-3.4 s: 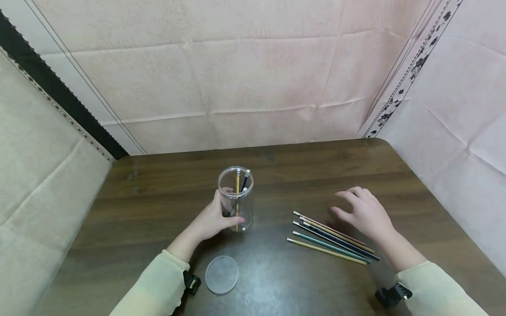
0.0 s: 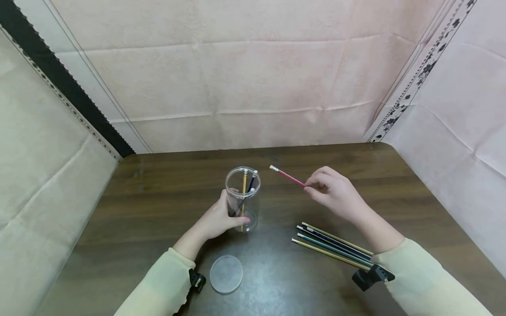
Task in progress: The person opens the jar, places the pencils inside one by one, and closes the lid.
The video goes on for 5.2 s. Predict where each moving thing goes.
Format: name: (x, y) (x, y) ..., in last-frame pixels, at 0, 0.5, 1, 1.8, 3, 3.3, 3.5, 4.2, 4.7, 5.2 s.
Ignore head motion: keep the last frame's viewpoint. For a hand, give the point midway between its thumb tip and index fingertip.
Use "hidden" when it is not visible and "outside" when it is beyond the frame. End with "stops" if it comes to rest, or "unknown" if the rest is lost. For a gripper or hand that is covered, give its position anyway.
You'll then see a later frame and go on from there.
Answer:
red pencil: (309, 188) (283, 166) (263, 151) (254, 151) (242, 203) stops
yellow pencil: (338, 239) (338, 239) (338, 239) (338, 239) (338, 239) (338, 239) (338, 239) (336, 234) (337, 235) (329, 203)
right hand: (304, 189) (280, 169) (262, 155) (252, 154) (294, 175) (316, 195) (324, 213) (331, 236) (331, 235) (324, 205)

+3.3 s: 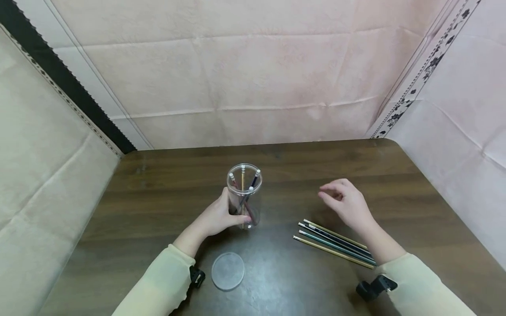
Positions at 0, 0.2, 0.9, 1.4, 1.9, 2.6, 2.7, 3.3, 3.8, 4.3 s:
yellow pencil: (338, 235) (338, 235) (339, 233) (340, 233) (331, 202) (321, 172) (319, 165) (292, 136) (276, 137) (263, 154)
right hand: (318, 193) (326, 211) (333, 234) (333, 233) (326, 203) (318, 168) (315, 161) (291, 135) (276, 136) (262, 151)

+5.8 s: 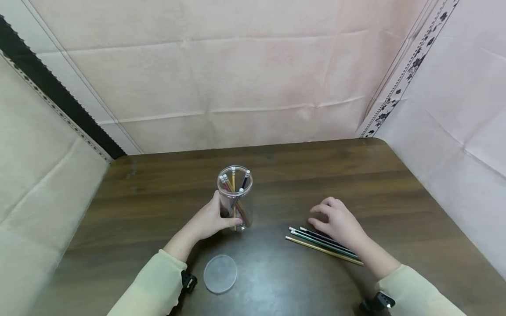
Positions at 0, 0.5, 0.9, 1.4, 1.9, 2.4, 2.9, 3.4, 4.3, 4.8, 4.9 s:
dark blue pencil: (336, 243) (337, 243) (337, 243) (334, 237) (335, 237) (324, 211) (288, 173) (260, 140) (244, 169) (243, 205) (243, 205)
right hand: (310, 218) (322, 232) (324, 234) (321, 233) (321, 232) (312, 205) (284, 165) (258, 130) (243, 159) (252, 168) (257, 171)

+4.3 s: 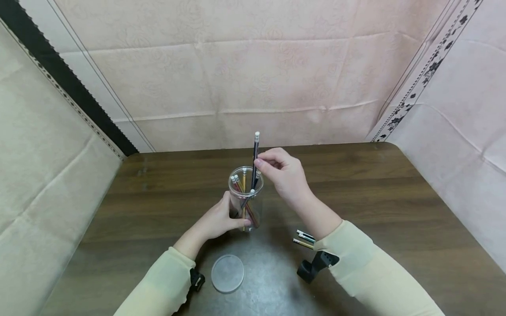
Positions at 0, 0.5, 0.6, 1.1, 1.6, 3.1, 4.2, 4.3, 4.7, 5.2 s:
dark blue pencil: (255, 170) (252, 206) (252, 206) hidden hidden hidden hidden hidden hidden hidden
black pencil: (309, 236) (309, 236) (309, 236) (309, 236) (338, 246) (338, 229) (289, 138) (281, 143) (267, 169) hidden
right hand: (254, 160) (263, 169) (267, 172) (296, 202) (319, 235) (319, 227) (271, 129) (265, 133) (258, 162) (274, 174)

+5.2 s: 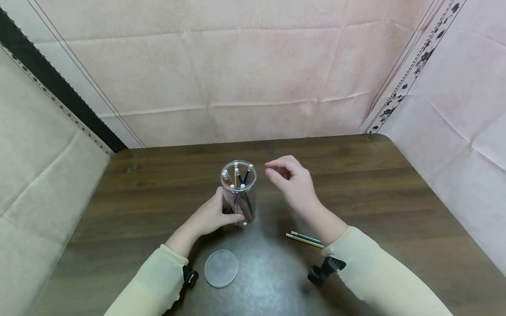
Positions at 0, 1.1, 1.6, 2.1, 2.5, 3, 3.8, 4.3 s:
teal pencil: (313, 240) (326, 243) (328, 243) (325, 228) (307, 203) (276, 156) (255, 156) hidden
right hand: (265, 169) (312, 238) (313, 239) (310, 219) (293, 195) (276, 141) (263, 142) (257, 163)

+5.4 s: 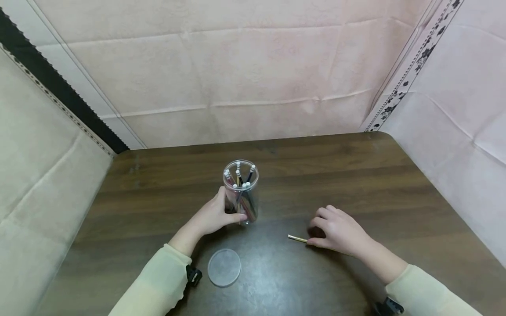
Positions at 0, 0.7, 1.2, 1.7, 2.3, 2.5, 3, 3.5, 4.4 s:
yellow pencil: (326, 246) (326, 246) (316, 224) (303, 188) (282, 137) (272, 133) (251, 163) hidden hidden
right hand: (308, 235) (315, 245) (308, 223) (298, 183) (282, 128) (274, 126) (252, 159) (263, 177) (219, 261)

